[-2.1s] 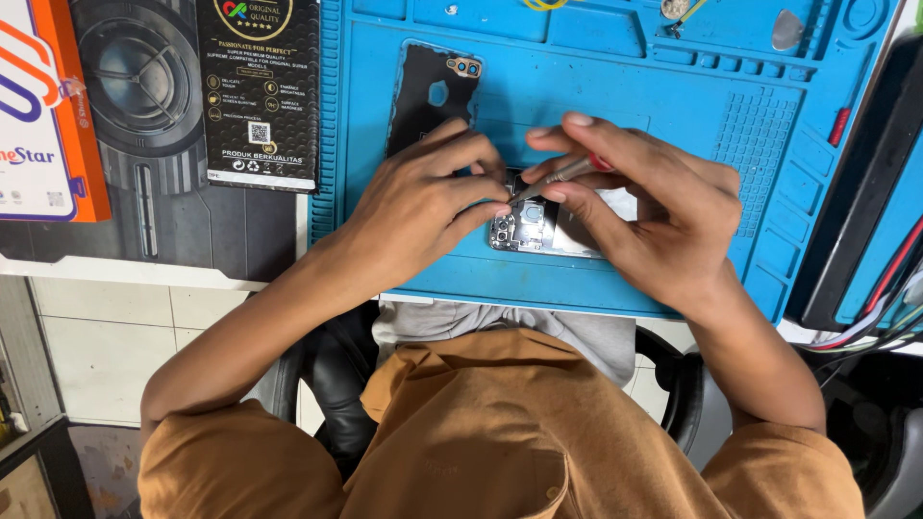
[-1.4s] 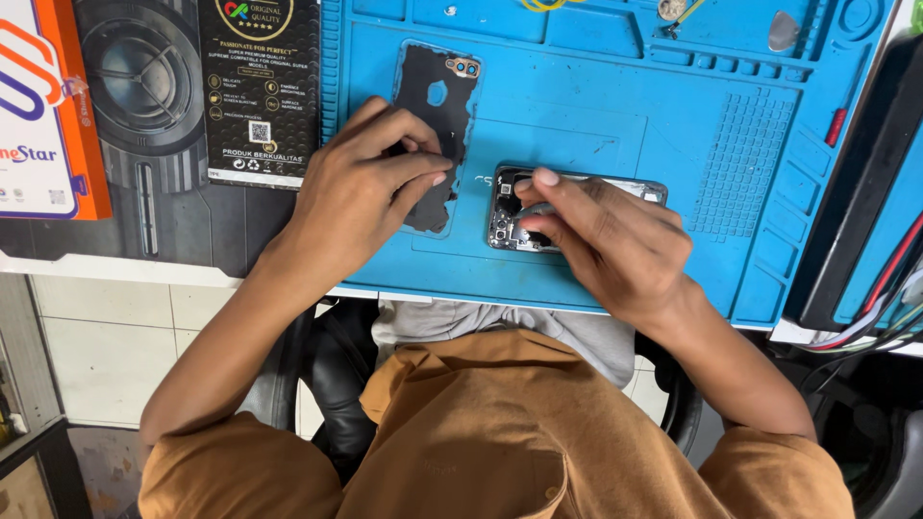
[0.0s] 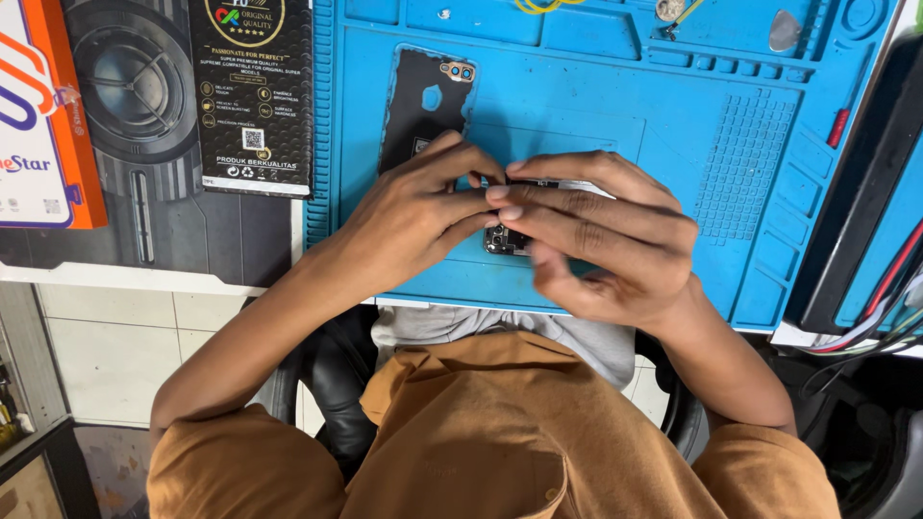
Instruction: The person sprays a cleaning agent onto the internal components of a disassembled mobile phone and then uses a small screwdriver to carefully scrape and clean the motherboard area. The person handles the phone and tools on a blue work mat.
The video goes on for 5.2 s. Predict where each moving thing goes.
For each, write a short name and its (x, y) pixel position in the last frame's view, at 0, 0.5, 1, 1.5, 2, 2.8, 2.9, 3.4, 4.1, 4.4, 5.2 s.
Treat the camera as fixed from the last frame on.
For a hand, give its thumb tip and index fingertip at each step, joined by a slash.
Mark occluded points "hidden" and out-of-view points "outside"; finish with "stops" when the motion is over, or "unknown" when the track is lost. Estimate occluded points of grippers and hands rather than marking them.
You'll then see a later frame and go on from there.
small screwdriver with red cap: hidden (579, 208) (583, 209) (594, 210) (580, 229) (574, 228) (573, 228) (569, 228) (575, 221) (591, 209) (565, 219)
left hand: (497, 227)/(505, 208) (495, 232)/(500, 207) (502, 239)/(503, 226) (439, 193)/(445, 181) (423, 190)/(442, 168) (502, 177)/(475, 176) (486, 159)/(472, 159) (478, 147)/(440, 165) (532, 264)/(529, 223) (530, 260)/(528, 225) (530, 262)/(526, 232)
right hand: (528, 225)/(509, 201) (521, 225)/(513, 186) (562, 224)/(591, 166) (571, 223)/(597, 171) (542, 266)/(562, 235) (554, 232)/(555, 215) (553, 243)/(545, 226) (560, 225)/(566, 185) (571, 203)/(580, 169) (572, 210)/(599, 163) (540, 239)/(567, 191)

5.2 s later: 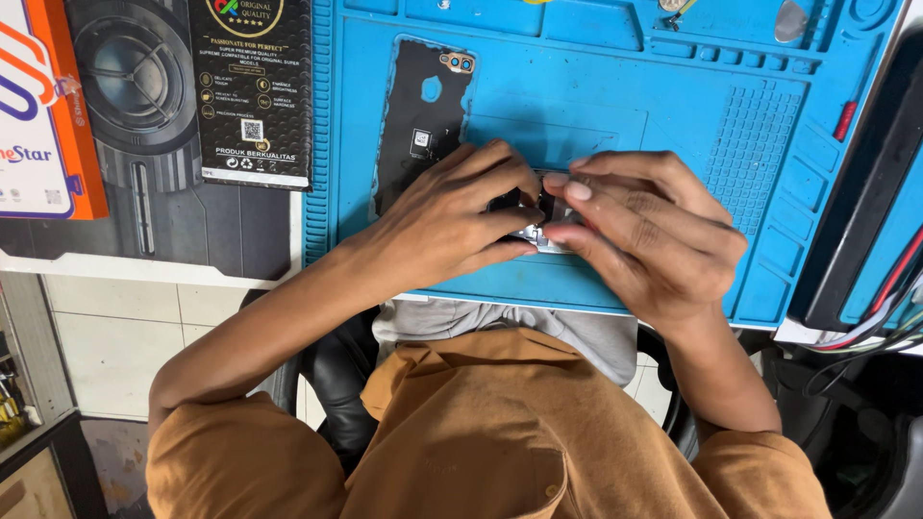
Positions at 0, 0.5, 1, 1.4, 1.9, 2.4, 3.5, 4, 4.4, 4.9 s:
small screwdriver with red cap: (568, 215) (568, 240) (573, 223) (602, 215) (596, 222) (557, 246) (569, 259) (571, 254) (574, 236) (556, 236)
left hand: (533, 258)/(529, 228) (533, 256)/(531, 223) (533, 257)/(531, 219) (532, 253)/(530, 231) (450, 192)/(442, 179) (425, 190)/(412, 182) (520, 274)/(533, 221) (522, 268)/(537, 228) (525, 265)/(529, 237) (494, 255)/(485, 231)
right hand: (543, 234)/(571, 187) (552, 237)/(550, 199) (566, 222)/(572, 186) (581, 230)/(622, 166) (571, 238)/(600, 179) (541, 269)/(568, 220) (558, 256)/(557, 226) (557, 250)/(556, 215) (555, 244)/(577, 197) (538, 246)/(567, 197)

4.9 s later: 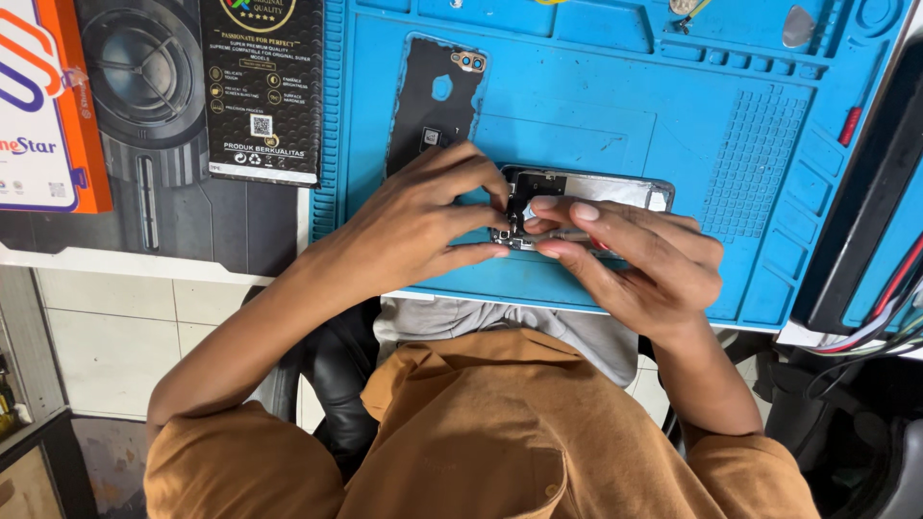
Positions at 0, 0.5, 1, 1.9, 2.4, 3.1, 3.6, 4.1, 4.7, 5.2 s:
left hand: (500, 255)/(491, 231) (507, 257)/(503, 238) (462, 211)/(454, 197) (467, 214)/(473, 188) (504, 278)/(519, 231) (506, 270)/(511, 235) (510, 269)/(520, 228) (508, 266)/(515, 230) (492, 265)/(493, 242) (493, 266)/(501, 242)
right hand: (546, 246)/(577, 197) (558, 248)/(599, 200) (542, 244)/(563, 195) (512, 289)/(505, 262) (510, 275)/(510, 241) (516, 266)/(517, 234) (533, 245)/(535, 213) (523, 251)/(544, 198) (528, 241)/(553, 191) (528, 245)/(552, 195)

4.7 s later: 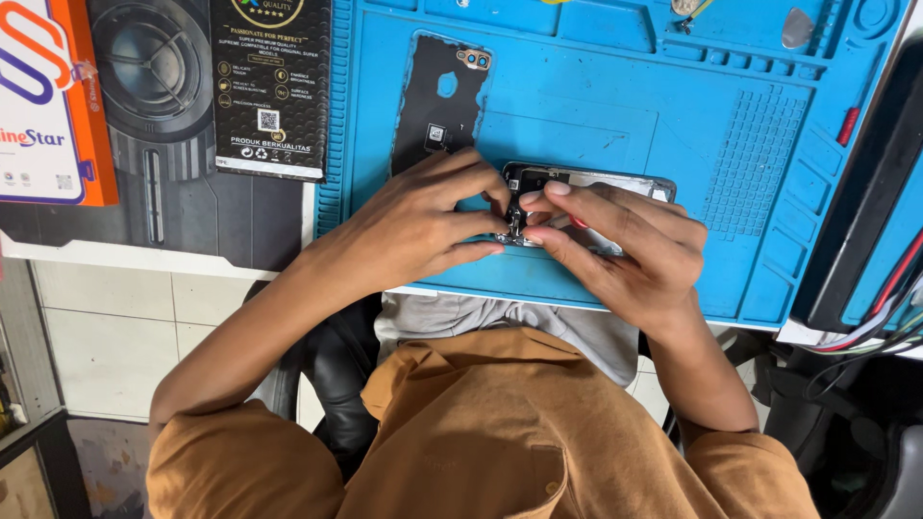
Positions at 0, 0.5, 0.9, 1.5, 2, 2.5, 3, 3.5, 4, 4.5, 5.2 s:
small screwdriver with red cap: (560, 222) (560, 224) (545, 235) (561, 239) (539, 229) hidden hidden hidden hidden hidden (545, 213)
left hand: (496, 259)/(497, 235) (497, 260)/(505, 236) (498, 257)/(502, 234) (499, 264)/(500, 242) (449, 194)/(452, 179) (441, 190)/(451, 172) (441, 191)/(448, 159) (455, 190)/(460, 161) (464, 207)/(477, 178) (487, 246)/(491, 209) (493, 235)/(489, 216)
right hand: (533, 234)/(559, 182) (533, 237)/(558, 187) (525, 248)/(543, 208) (541, 246)/(574, 206) (521, 242)/(543, 202) (496, 266)/(519, 218) (500, 296)/(480, 269) (452, 272)/(447, 248) (486, 256)/(483, 225) (512, 231)/(508, 205) (520, 233)/(555, 169)

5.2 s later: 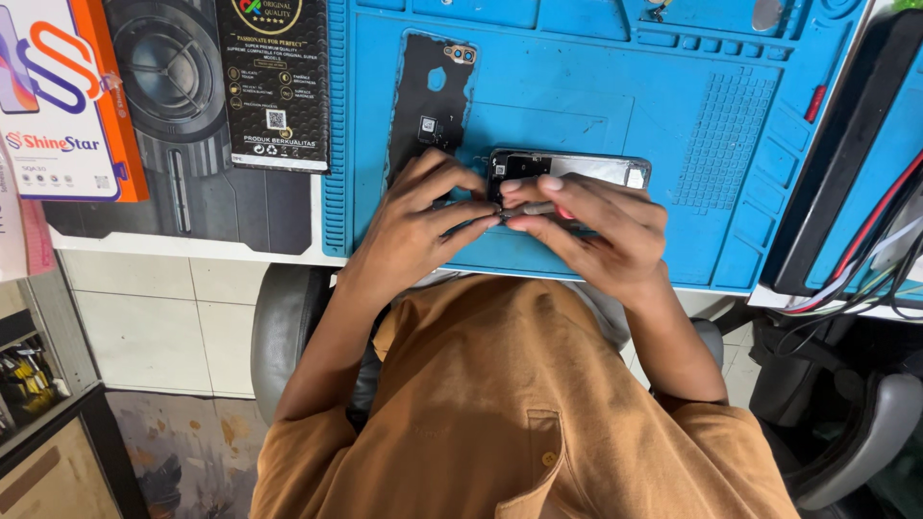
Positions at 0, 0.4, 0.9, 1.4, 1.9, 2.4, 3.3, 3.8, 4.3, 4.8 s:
small screwdriver with red cap: (537, 209) (550, 190) (661, 153) (740, 153) (707, 153) (660, 179) (658, 171) (661, 170) (668, 173) (677, 178)
left hand: (494, 226)/(490, 210) (457, 186)/(457, 171) (443, 176)/(449, 153) (554, 226)/(584, 148) (559, 241)/(625, 128) (537, 245)/(607, 111) (496, 248)/(550, 117) (492, 246)/(554, 130) (493, 245)/(555, 132) (492, 245)/(554, 140)
right hand: (517, 225)/(543, 172) (523, 205)/(554, 152) (628, 151)/(713, 103) (715, 142)/(818, 102) (671, 143)/(755, 106) (641, 184)/(676, 172) (674, 161)/(679, 150) (688, 164)/(682, 155) (693, 158)/(693, 147) (692, 155)/(703, 132)

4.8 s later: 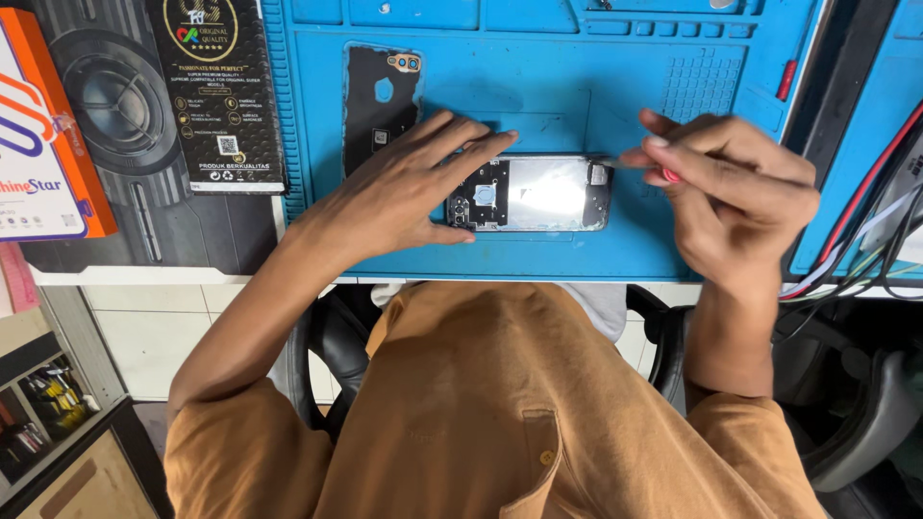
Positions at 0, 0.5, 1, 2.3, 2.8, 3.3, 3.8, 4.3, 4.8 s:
small screwdriver with red cap: (635, 167) (634, 158) (640, 161) (680, 138) (661, 153) (656, 157) (631, 188) (613, 181) (603, 189)
left hand: (463, 246)/(510, 134) (481, 257)/(522, 133) (483, 144)/(540, 118) (592, 171)/(584, 161) (472, 136)/(469, 128) (390, 141)/(394, 128) (381, 158)/(395, 140) (430, 148)/(446, 128) (519, 163)/(534, 153)
right hand: (649, 142)/(656, 117) (645, 153)/(650, 119) (652, 152)/(656, 129) (651, 146)/(742, 77) (633, 159)/(694, 102) (626, 166)/(681, 111) (595, 211)/(622, 185) (607, 203)/(622, 169) (597, 205)/(605, 181)

